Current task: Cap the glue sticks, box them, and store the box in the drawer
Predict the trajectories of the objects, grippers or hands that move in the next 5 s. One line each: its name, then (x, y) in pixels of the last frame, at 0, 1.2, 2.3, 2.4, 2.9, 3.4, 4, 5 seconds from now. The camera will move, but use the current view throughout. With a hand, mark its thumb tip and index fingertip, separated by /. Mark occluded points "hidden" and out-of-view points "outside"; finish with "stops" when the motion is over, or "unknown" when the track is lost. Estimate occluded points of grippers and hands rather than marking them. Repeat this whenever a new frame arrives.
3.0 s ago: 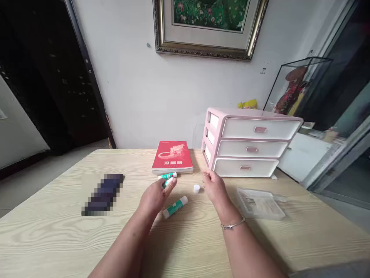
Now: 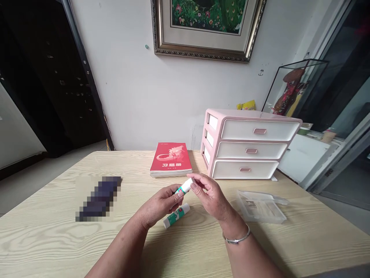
green and white glue stick: (182, 190) (179, 192) (179, 189) (175, 186) (159, 187) (162, 180) (170, 189) (175, 193)
green and white glue stick: (169, 198) (169, 198) (169, 198) (169, 198) (169, 198) (169, 198) (169, 198) (164, 206)
small white glue stick cap: (188, 184) (185, 188) (186, 185) (181, 181) hidden hidden hidden hidden
left hand: (185, 192)/(182, 202) (185, 194)/(186, 194) (184, 193)/(184, 188) (181, 188)/(181, 189) (161, 176)/(161, 191) (167, 178)/(164, 186) (174, 191)/(171, 185) (176, 206)/(174, 191)
right hand: (193, 184)/(187, 176) (186, 183)/(185, 187) (193, 177)/(189, 187) (198, 175)/(190, 180) (195, 177)/(190, 180) (192, 179)/(189, 184) (188, 188)/(184, 189) (185, 196)/(177, 184)

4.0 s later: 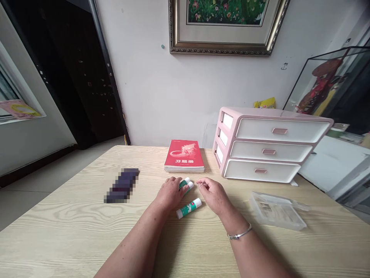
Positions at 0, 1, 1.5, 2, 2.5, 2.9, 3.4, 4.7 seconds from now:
green and white glue stick: (183, 184) (188, 188) (183, 188) (185, 188) (242, 215) (278, 217) (273, 205) (274, 209)
green and white glue stick: (186, 188) (187, 193) (182, 192) (185, 190) (249, 223) (296, 231) (285, 212) (280, 223)
left hand: (187, 186)/(184, 180) (188, 199)/(187, 186) (180, 199)/(182, 185) (179, 192)/(179, 177) (180, 190)/(181, 180) (180, 190)/(181, 183) (179, 188)/(180, 184) (190, 205)/(186, 199)
right hand: (200, 184)/(196, 184) (197, 192)/(190, 179) (192, 196)/(180, 181) (189, 191)/(185, 187) (253, 227)/(238, 218) (298, 234)/(271, 211) (281, 220)/(272, 213) (280, 218)/(269, 213)

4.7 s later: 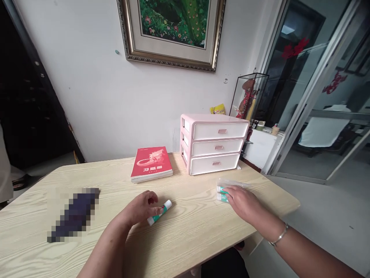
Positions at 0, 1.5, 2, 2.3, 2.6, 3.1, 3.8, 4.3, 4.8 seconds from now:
green and white glue stick: (160, 212) (227, 189) hidden hidden hidden hidden hidden hidden hidden
clear plastic box with lid: (232, 192) (232, 192) (232, 194) (233, 194) (232, 193) (231, 194) (182, 203) stops
left hand: (160, 209)/(157, 204) (175, 208)/(175, 208) (174, 209)/(174, 209) (174, 209)/(174, 209) (174, 209)/(173, 210) (174, 209)/(173, 210) (173, 213)/(178, 193) (172, 215)/(180, 199) (175, 214)/(179, 199)
right hand: (228, 195)/(222, 194) (234, 194)/(226, 186) (231, 199)/(225, 194) (234, 196)/(227, 187) (231, 194)/(228, 184) (234, 202)/(230, 189) (189, 212)/(182, 196) stops

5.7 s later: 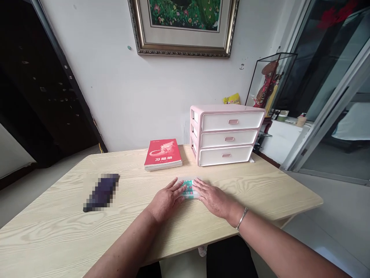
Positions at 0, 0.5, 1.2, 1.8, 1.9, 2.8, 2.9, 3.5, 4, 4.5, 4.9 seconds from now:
left hand: (183, 198)/(188, 187) (183, 199)/(188, 188) (184, 206)/(177, 176) (181, 206)/(177, 175) (181, 207)/(177, 175) (174, 203)/(175, 175) (173, 200)/(173, 175) (143, 181)/(123, 175) (130, 185)/(108, 188) (133, 185)/(113, 185) (133, 185)/(113, 187)
right hand: (199, 196)/(190, 187) (200, 196)/(191, 187) (206, 185)/(201, 179) (208, 183)/(203, 180) (208, 183)/(203, 181) (210, 185)/(204, 182) (209, 185)/(204, 182) (210, 186)/(204, 183) stops

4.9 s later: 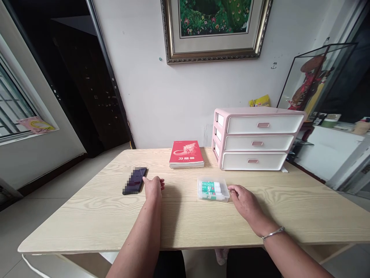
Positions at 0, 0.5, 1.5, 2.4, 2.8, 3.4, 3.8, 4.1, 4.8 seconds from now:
left hand: (160, 179)/(143, 178) (163, 179)/(150, 175) (179, 183)/(180, 176) (205, 210)/(201, 178) (204, 206)/(202, 180) (205, 205)/(205, 184) (206, 204)/(205, 185) stops
right hand: (234, 190)/(227, 189) (234, 191)/(227, 190) (234, 191)/(227, 190) (231, 194)/(223, 189) (230, 194)/(223, 190) (231, 198)/(223, 187) (220, 201)/(215, 189) stops

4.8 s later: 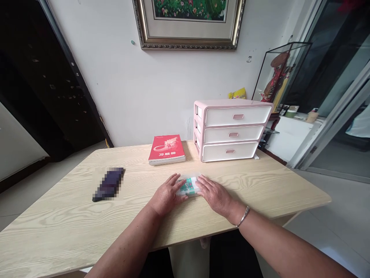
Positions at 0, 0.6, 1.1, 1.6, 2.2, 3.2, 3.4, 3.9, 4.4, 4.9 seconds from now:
clear plastic box with lid: (189, 186) (190, 186) (204, 191) (211, 189) (212, 184) (231, 161) (231, 159) hidden hidden hidden
white drawer with pink handle: (230, 152) (230, 152) (230, 152) (230, 152) (231, 152) (248, 167) (248, 164) (234, 149) (225, 144) (225, 144)
left hand: (187, 197)/(186, 181) (187, 198)/(188, 182) (202, 206)/(202, 180) (208, 203)/(209, 179) (209, 196)/(210, 173) (229, 163)/(227, 155) (227, 151)/(224, 146) (180, 181)/(183, 182) (175, 179)/(176, 166) (131, 156)/(108, 110)
right hand: (200, 192)/(193, 184) (200, 193)/(195, 185) (209, 204)/(201, 184) (230, 155)/(229, 158) (229, 149)/(228, 153) (242, 169)/(238, 172) (241, 166)/(238, 170) (228, 147)/(227, 151) (205, 166)/(206, 159) (191, 140)/(198, 100)

